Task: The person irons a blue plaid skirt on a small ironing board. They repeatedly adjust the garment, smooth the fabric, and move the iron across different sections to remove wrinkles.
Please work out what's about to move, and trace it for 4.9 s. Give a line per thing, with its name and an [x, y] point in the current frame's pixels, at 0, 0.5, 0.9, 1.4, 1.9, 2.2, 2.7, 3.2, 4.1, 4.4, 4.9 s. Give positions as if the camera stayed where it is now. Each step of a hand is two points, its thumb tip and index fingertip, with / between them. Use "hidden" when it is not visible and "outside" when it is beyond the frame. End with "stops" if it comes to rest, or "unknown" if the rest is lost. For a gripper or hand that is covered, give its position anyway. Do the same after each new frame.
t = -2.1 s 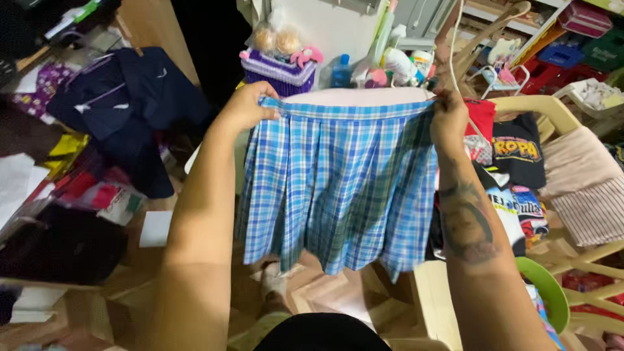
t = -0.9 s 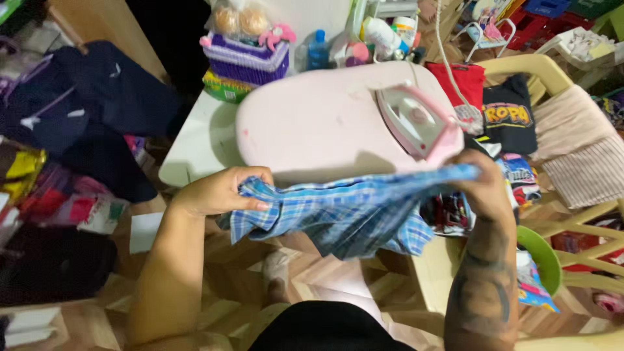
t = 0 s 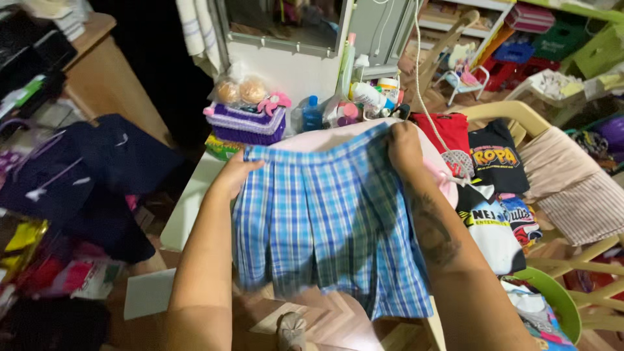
blue plaid skirt: [327, 219] [324, 219] [328, 223] [343, 243] [351, 257] [357, 266] [346, 244] [321, 201] [330, 190] stops
pink and white iron: [406, 148] [408, 144] [413, 135] stops
left hand: [263, 163]/[262, 149] [248, 174]/[250, 165] [242, 204]/[248, 191] [262, 251]/[274, 238] [278, 228]/[269, 212] [272, 240]/[277, 222] [264, 177]/[270, 170] [251, 131]/[249, 123] [325, 227]/[315, 205] [315, 238]/[305, 228] [309, 234]/[302, 219]
right hand: [390, 132]/[392, 125] [411, 139]/[421, 135] [397, 159]/[402, 153] [359, 195]/[357, 187] [451, 212]/[444, 201] [489, 209]/[477, 204] [432, 142]/[429, 149] [361, 112]/[365, 116] [358, 200]/[360, 187] [365, 210]/[370, 208] [378, 204]/[374, 195]

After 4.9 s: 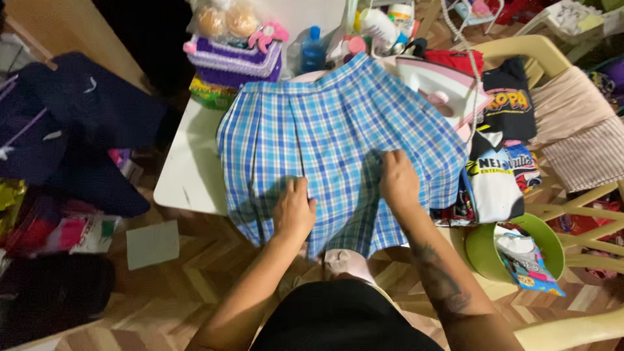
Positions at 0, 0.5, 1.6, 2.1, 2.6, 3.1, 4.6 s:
pink and white iron: [442, 93] [442, 86] [398, 136] [394, 130] [392, 121] [392, 104] [428, 116]
left hand: [313, 201]/[304, 184] [362, 149]/[349, 124] [324, 91]/[318, 87] [325, 85]/[323, 80] [348, 111]/[342, 88] [347, 111]/[344, 87] [352, 107]/[345, 88]
right hand: [389, 167]/[384, 156] [433, 116]/[429, 102] [409, 143]/[408, 123] [391, 133]/[396, 110] [393, 125]/[396, 104] [390, 106]/[393, 86] [424, 111]/[417, 100]

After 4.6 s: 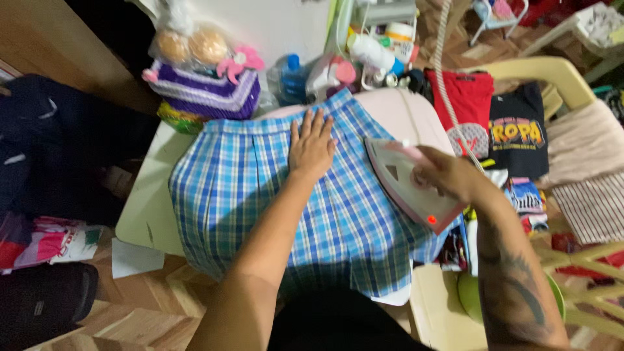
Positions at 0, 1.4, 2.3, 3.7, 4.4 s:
blue plaid skirt: [302, 200] [302, 200] [302, 200] [302, 200] [313, 207]
pink and white iron: [412, 183] [373, 195] [393, 192] [382, 188] [354, 179]
left hand: [336, 141]/[330, 118] [316, 126]/[318, 109] [316, 126]/[314, 105] [334, 192]/[320, 167] [284, 223]/[269, 217]
right hand: [412, 168]/[408, 148] [382, 195]/[390, 162] [395, 183]/[400, 156] [381, 174]/[387, 152] [353, 166]/[359, 144]

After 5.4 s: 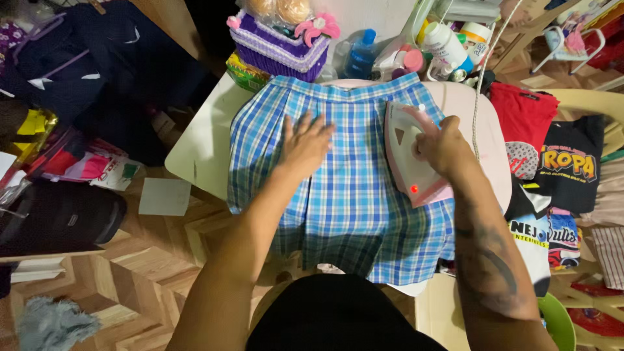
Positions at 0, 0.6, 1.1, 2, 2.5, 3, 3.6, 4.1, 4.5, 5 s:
blue plaid skirt: [341, 177] [341, 177] [341, 177] [341, 177] [341, 177] [341, 177] [341, 177] [354, 177] stops
pink and white iron: [414, 153] [359, 158] [362, 183] [341, 138] [347, 129] [368, 165] [409, 195] [325, 153] [324, 166] [306, 160]
left hand: [329, 141]/[333, 120] [325, 129]/[327, 107] [323, 128]/[324, 106] [315, 125]/[316, 102] [316, 127]/[315, 97] [344, 145]/[339, 118] [343, 141]/[338, 116] [273, 155]/[244, 130] [256, 176]/[257, 167] [238, 163]/[230, 146]
right hand: [420, 139]/[423, 110] [365, 148]/[376, 124] [369, 176]/[381, 148] [345, 122]/[354, 98] [350, 113]/[361, 94] [376, 156]/[388, 130] [414, 188]/[429, 163] [326, 136]/[335, 114] [329, 159]/[331, 132] [310, 157]/[303, 133]

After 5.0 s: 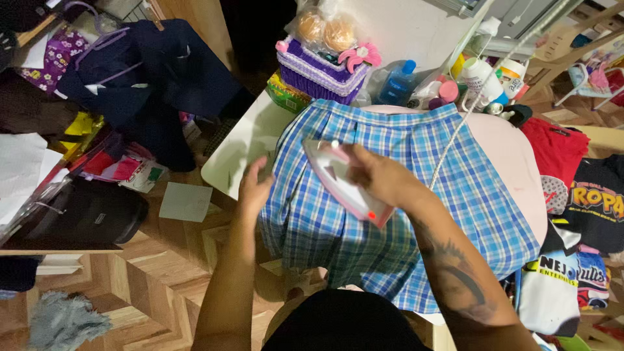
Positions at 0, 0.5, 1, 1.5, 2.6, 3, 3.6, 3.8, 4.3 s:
blue plaid skirt: [388, 203] [388, 203] [388, 203] [388, 203] [388, 203] [381, 202] [424, 232] [455, 284] [464, 285]
pink and white iron: [348, 181] [392, 213] [406, 198] [425, 204] [562, 153] [556, 149] stops
left hand: [271, 178]/[264, 161] [345, 179]/[334, 151] [358, 191]/[358, 164] [358, 192]/[358, 165] [350, 123]/[349, 104] [351, 135]/[356, 116] [333, 149]/[340, 122] [331, 198]/[344, 160] [364, 109]/[377, 74]
right hand: [353, 179]/[345, 155] [392, 210]/[398, 177] [411, 191]/[422, 169] [426, 197]/[439, 174] [517, 167]/[514, 149] [447, 144]/[471, 122] [556, 159]/[555, 146] outside outside

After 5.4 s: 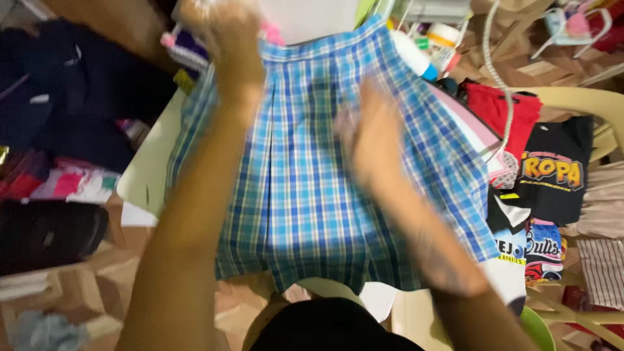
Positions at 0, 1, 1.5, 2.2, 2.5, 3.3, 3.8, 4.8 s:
blue plaid skirt: [327, 161] [337, 172] [337, 172] [328, 161] [329, 161] [318, 156] [337, 163] [323, 155]
pink and white iron: [463, 117] [463, 117] [463, 117] [463, 117] [463, 117] [464, 135] [604, 129] [408, 208]
left hand: [250, 45]/[250, 21] [360, 222]/[350, 184] [362, 221]/[359, 184] [457, 174]/[434, 175] [434, 165]/[431, 170] [418, 178]/[420, 179] [482, 243]/[478, 205] [369, 197]/[360, 166]
right hand: [347, 118]/[370, 85] [480, 118]/[488, 108] [545, 225]/[551, 233] [451, 203]/[459, 201] [479, 187]/[503, 186] [443, 160]/[446, 149] [580, 147]/[584, 143] [411, 198]/[420, 162]

